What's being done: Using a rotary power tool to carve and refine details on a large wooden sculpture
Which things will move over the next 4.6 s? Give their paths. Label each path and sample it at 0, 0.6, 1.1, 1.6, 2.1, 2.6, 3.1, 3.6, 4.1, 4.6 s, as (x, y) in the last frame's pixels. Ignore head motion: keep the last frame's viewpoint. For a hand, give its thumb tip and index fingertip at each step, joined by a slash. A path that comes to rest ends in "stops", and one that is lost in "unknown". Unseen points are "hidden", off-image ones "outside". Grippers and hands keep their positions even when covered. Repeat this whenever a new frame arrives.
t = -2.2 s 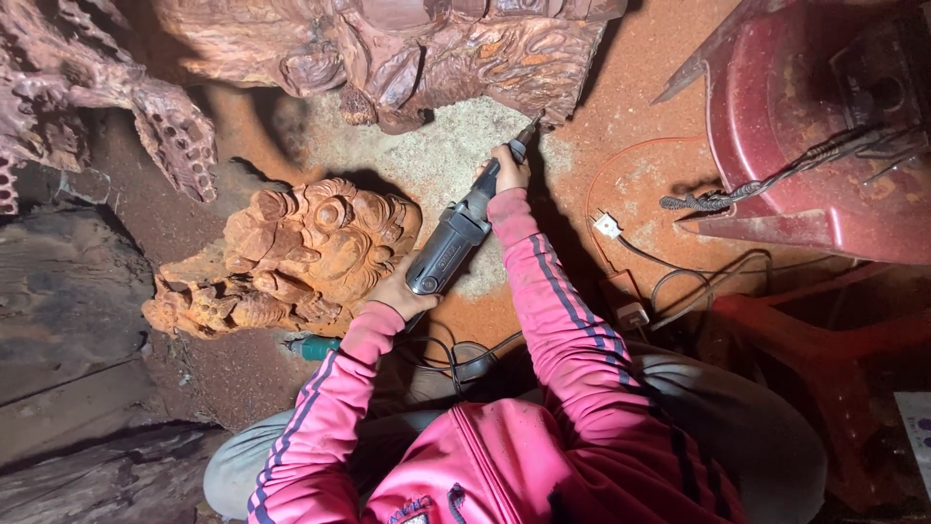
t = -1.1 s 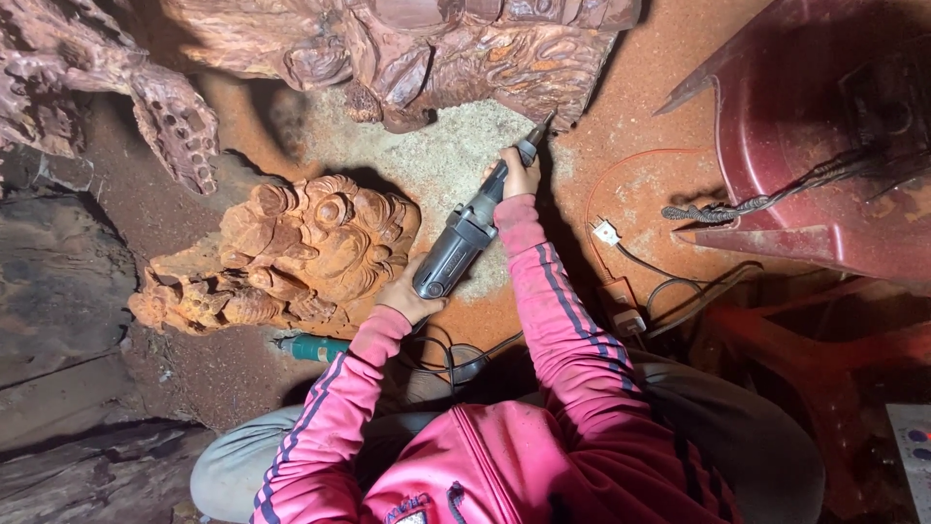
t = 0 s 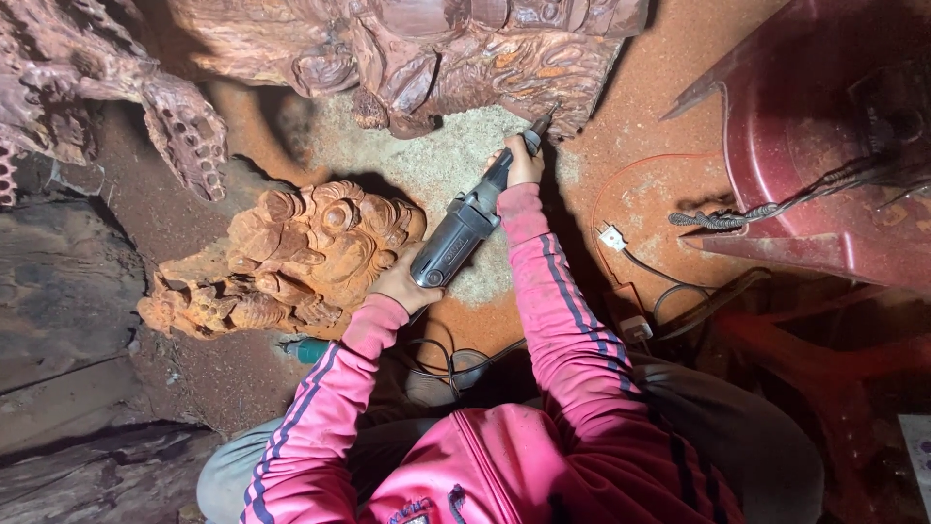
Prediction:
dark gray corded rotary grinder: (474, 217) (474, 225) (494, 223) (500, 230) (510, 233) (511, 236) (513, 233) (490, 225) (485, 222) (481, 225)
left hand: (449, 291)/(434, 246) (460, 305)/(439, 260) (494, 298)/(465, 254) (509, 306)/(480, 264) (522, 307)/(490, 265) (524, 308)/(493, 268) (523, 305)/(492, 265) (481, 298)/(456, 253) (472, 298)/(449, 253) (473, 300)/(447, 258)
right hand: (506, 137)/(517, 141) (496, 145)/(507, 146) (506, 139)/(526, 129) (511, 148)/(539, 125) (512, 153)/(547, 123) (514, 156)/(548, 123) (516, 153)/(548, 123) (514, 151)/(537, 138) (508, 147)/(526, 138) (500, 145)/(519, 134)

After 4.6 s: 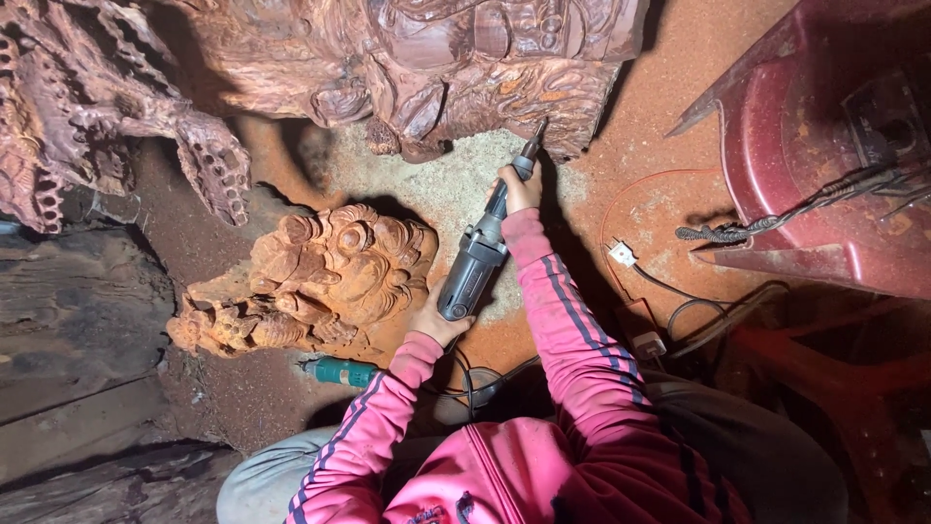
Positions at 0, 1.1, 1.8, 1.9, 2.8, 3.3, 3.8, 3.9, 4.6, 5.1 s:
dark gray corded rotary grinder: (484, 243) (502, 213) (500, 209) (498, 208) (493, 213) (487, 214) (494, 207) (491, 205) (464, 252) (460, 284)
left hand: (478, 317)/(451, 276) (487, 285)/(466, 237) (478, 287)/(459, 235) (479, 286)/(460, 235) (489, 290)/(462, 243) (479, 290)/(454, 244) (487, 281)/(460, 236) (487, 281)/(459, 237) (471, 335)/(440, 293) (442, 400)/(429, 369)
right hand: (501, 166)/(519, 155) (533, 125)/(568, 110) (532, 123)/(571, 110) (528, 123)/(571, 108) (505, 123)/(549, 107) (504, 121)/(551, 105) (509, 118)/(538, 104) (504, 118)/(535, 101) (469, 171)/(491, 150) (461, 208)/(470, 196)

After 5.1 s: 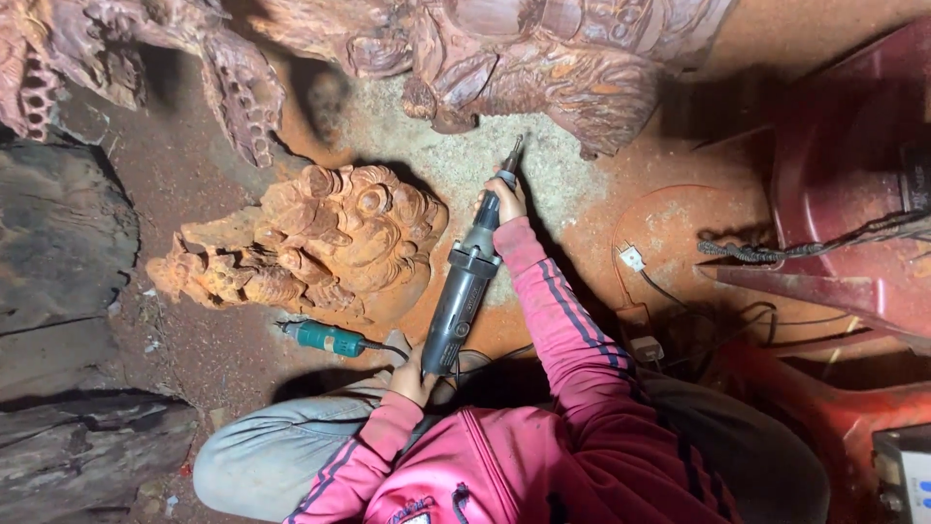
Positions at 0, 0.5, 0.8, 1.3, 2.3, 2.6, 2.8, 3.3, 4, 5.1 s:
dark gray corded rotary grinder: (473, 261) (487, 269) (495, 262) (546, 257) (552, 261) (552, 260) (553, 258) (554, 256) (544, 252) (493, 191)
left hand: (437, 376)/(427, 343) (431, 371)/(420, 339) (480, 347)/(458, 318) (554, 339)/(532, 289) (556, 337)/(533, 287) (554, 337)/(532, 286) (557, 337)/(535, 287) (559, 335)/(536, 283) (554, 332)/(534, 280) (457, 262)/(447, 214)
right hand: (487, 184)/(496, 172) (512, 201)/(516, 198) (512, 188)/(519, 181) (555, 181)/(572, 165) (561, 186)/(576, 168) (561, 186)/(576, 171) (562, 184)/(577, 168) (564, 179)/(579, 162) (563, 174)/(578, 162) (554, 126)/(551, 130)

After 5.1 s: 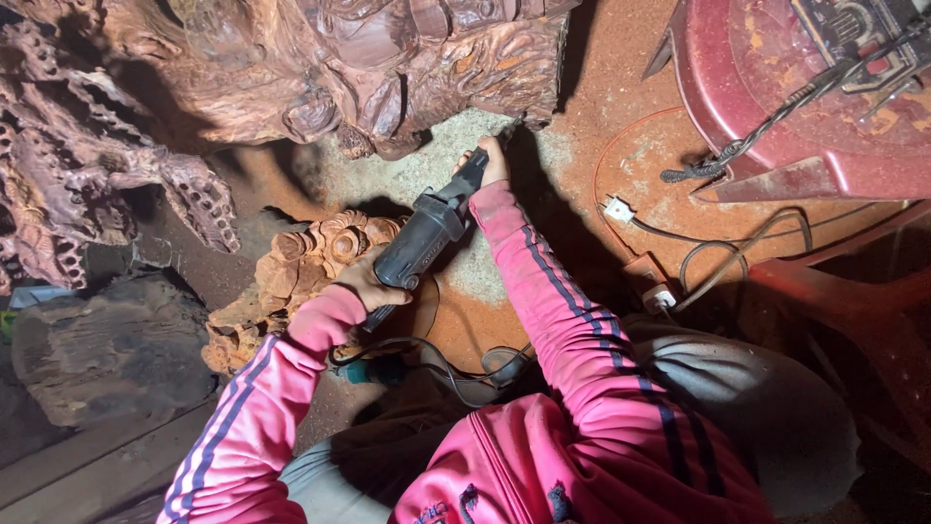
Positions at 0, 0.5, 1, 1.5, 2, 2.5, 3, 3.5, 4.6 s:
dark gray corded rotary grinder: (438, 218) (435, 215) (442, 221) (443, 247) (447, 302) (453, 311) (496, 258) (521, 228) (459, 257)
left hand: (419, 297)/(404, 253) (409, 296)/(392, 254) (420, 301)/(402, 260) (432, 352)/(408, 281) (383, 396)/(388, 367) (390, 379)/(387, 372) (413, 379)/(404, 351) (407, 385)/(401, 358) (452, 344)/(431, 302)
right hand: (478, 137)/(480, 140) (473, 138)/(475, 142) (478, 140)/(480, 145) (479, 157)/(480, 155) (463, 227)/(464, 237) (488, 228)/(490, 237) (520, 181)/(531, 193) (562, 153)/(567, 165) (463, 181)/(458, 191)

